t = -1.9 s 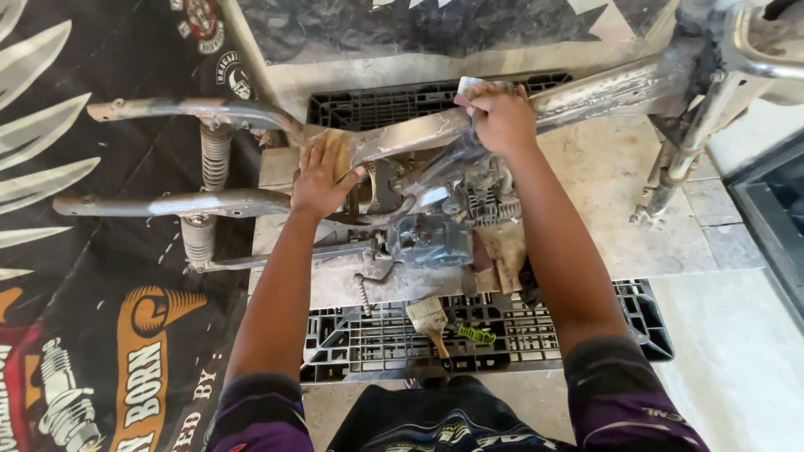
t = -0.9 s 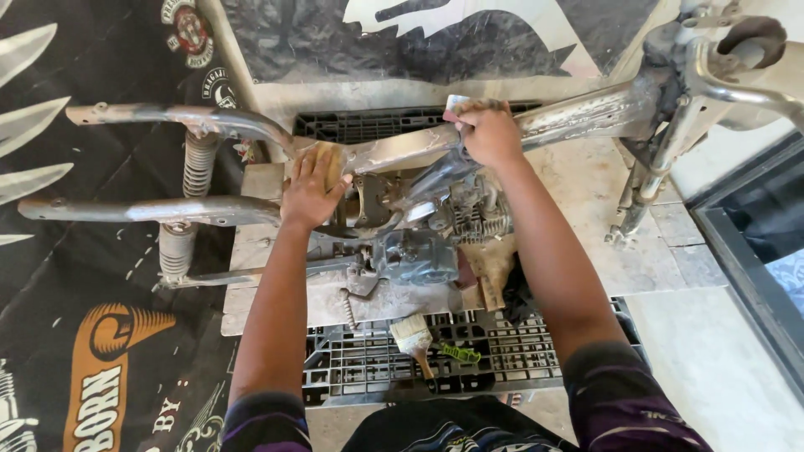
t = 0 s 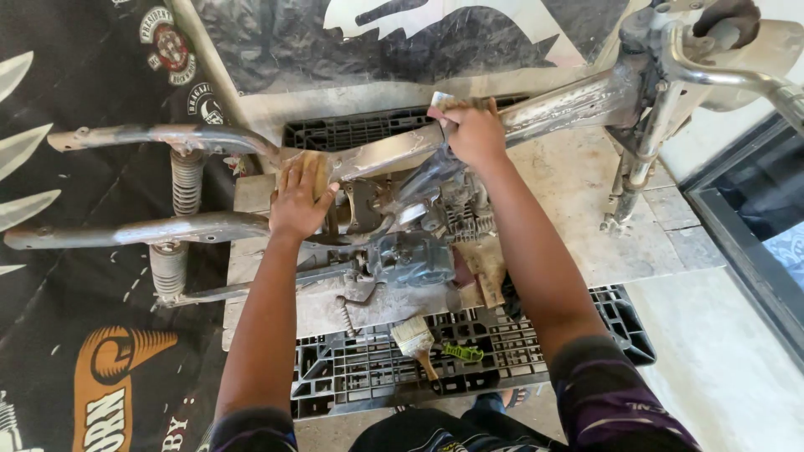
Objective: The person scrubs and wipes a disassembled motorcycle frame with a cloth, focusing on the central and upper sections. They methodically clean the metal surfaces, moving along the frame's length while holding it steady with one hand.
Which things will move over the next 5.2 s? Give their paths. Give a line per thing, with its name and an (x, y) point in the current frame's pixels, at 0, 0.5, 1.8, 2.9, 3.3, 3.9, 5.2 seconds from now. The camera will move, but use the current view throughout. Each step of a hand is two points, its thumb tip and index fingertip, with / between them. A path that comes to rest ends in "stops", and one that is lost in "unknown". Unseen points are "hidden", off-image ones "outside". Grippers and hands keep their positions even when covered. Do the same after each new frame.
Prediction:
folded white and maroon sandpaper: (445, 107) (516, 105) (455, 123) (450, 125) (452, 125) (486, 115) (561, 90)
right hand: (441, 120)/(439, 118) (528, 117)/(520, 109) (442, 147)/(440, 139) (443, 148)/(438, 141) (449, 154)/(439, 144) (484, 155)/(482, 153) (555, 131)/(549, 92)

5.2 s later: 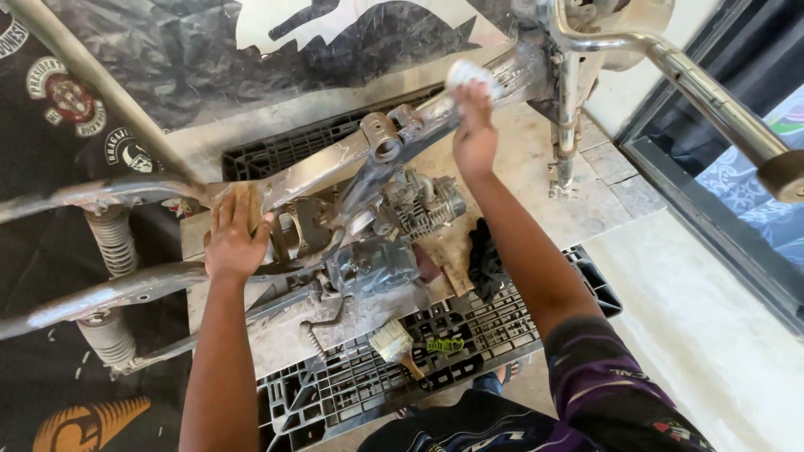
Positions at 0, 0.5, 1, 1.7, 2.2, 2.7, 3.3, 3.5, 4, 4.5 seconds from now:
folded white and maroon sandpaper: (472, 80) (458, 93) (463, 97) (536, 84) (542, 80) (548, 74) (523, 77) (489, 94) (462, 102) (486, 76)
left hand: (268, 216)/(245, 192) (270, 218)/(245, 194) (270, 217)/(247, 194) (270, 219)/(246, 195) (270, 220)/(246, 197) (268, 219)/(246, 194) (298, 197)/(262, 179) (336, 181)/(310, 154) (407, 139)/(383, 118) (405, 138)/(386, 120)
right hand: (478, 120)/(462, 84) (452, 124)/(446, 100) (460, 125)/(451, 105) (517, 105)/(530, 79) (524, 104)/(540, 77) (528, 96)/(539, 71) (506, 100)/(513, 72) (484, 115)/(476, 95) (463, 122)/(453, 105) (488, 105)/(476, 80)

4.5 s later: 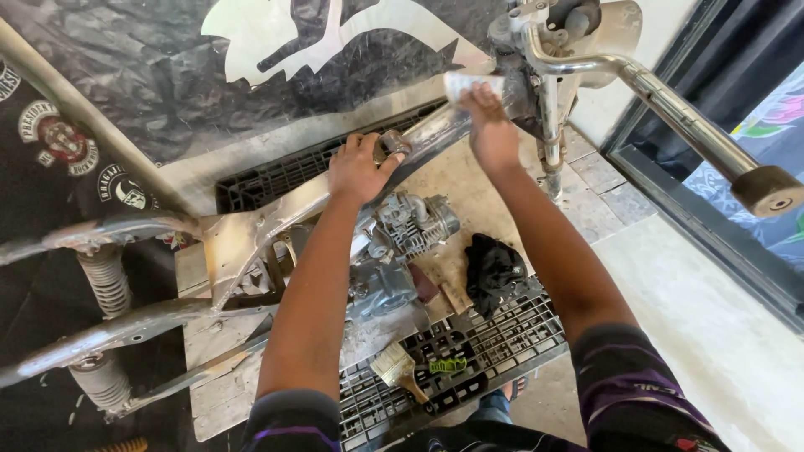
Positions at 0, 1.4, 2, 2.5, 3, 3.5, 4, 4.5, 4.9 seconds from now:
folded white and maroon sandpaper: (472, 88) (454, 81) (451, 98) (442, 103) (470, 81) (459, 87) (426, 118) (403, 133) (407, 125)
right hand: (476, 116)/(463, 92) (446, 97)/(442, 89) (453, 105)/(435, 94) (440, 103)/(428, 98) (459, 93)/(448, 77) (457, 96)/(437, 88) (410, 127)/(408, 121) (389, 150)/(381, 143) (411, 140)/(402, 135)

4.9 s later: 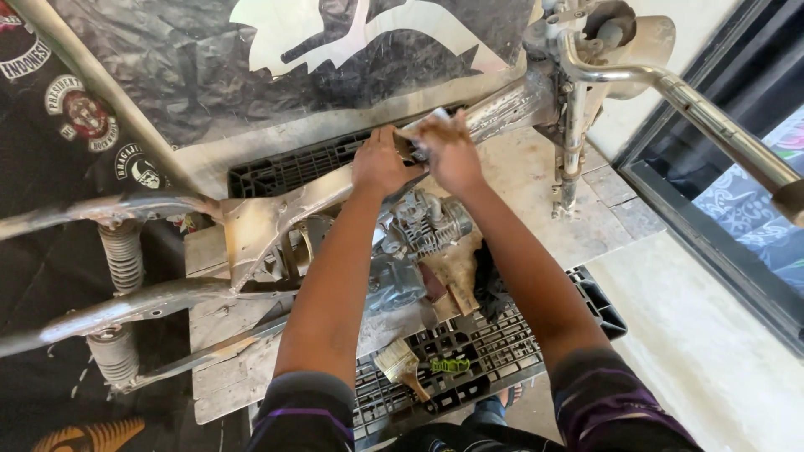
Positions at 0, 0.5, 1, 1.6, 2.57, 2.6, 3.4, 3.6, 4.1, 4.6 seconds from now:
folded white and maroon sandpaper: (427, 127) (460, 106) (469, 103) (467, 116) (540, 82) (540, 76) (553, 101) (540, 76) (540, 93) (548, 106)
right hand: (430, 142)/(421, 137) (465, 121)/(448, 114) (463, 113)/(458, 109) (470, 133)/(462, 124) (529, 96)/(546, 79) (526, 90)/(543, 69) (535, 107)/(551, 97) (521, 93)/(541, 68) (522, 111)/(542, 90) (537, 108)/(550, 99)

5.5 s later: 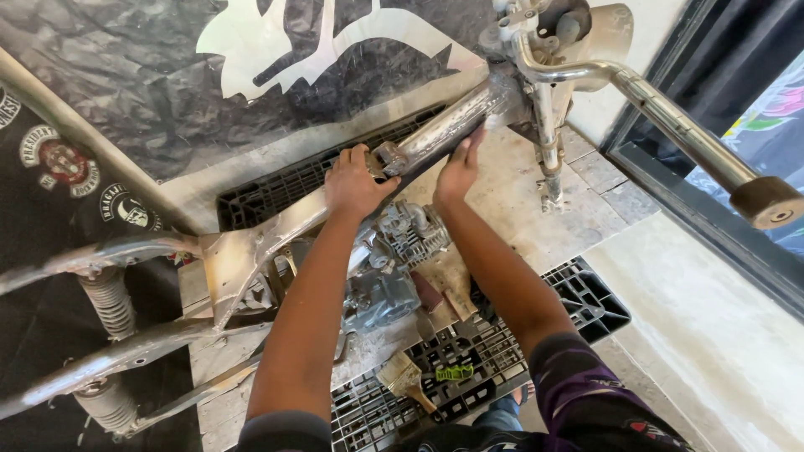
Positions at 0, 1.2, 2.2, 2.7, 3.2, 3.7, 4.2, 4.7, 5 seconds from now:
folded white and maroon sandpaper: (475, 133) (433, 160) (395, 191) (404, 223) (482, 101) (497, 102) (484, 105) (461, 116) (430, 140)
left hand: (398, 178)/(365, 150) (394, 164)/(361, 151) stops
right hand: (471, 140)/(484, 132) (429, 166)/(440, 157) (393, 196)/(398, 191) (415, 221)/(410, 232) (466, 122)/(476, 105) (478, 118)/(493, 99) (467, 127)/(476, 104) (452, 140)/(454, 116) (418, 162)/(422, 139)

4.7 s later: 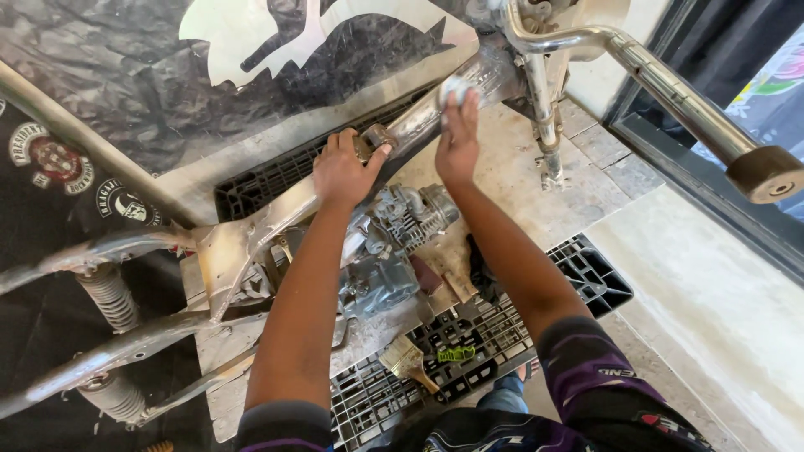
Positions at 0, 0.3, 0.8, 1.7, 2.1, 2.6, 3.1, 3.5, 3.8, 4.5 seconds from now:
folded white and maroon sandpaper: (457, 94) (426, 121) (455, 99) (502, 62) (493, 52) (434, 102) (414, 116) (396, 115) (456, 65) (401, 128)
right hand: (450, 120)/(450, 94) (416, 145)/(417, 121) (438, 124)/(448, 100) (485, 73)/(499, 54) (478, 69)/(487, 47) (427, 127)/(428, 101) (416, 139)/(406, 118) (399, 138)/(389, 120) (451, 81)/(444, 68) (397, 149)/(393, 131)

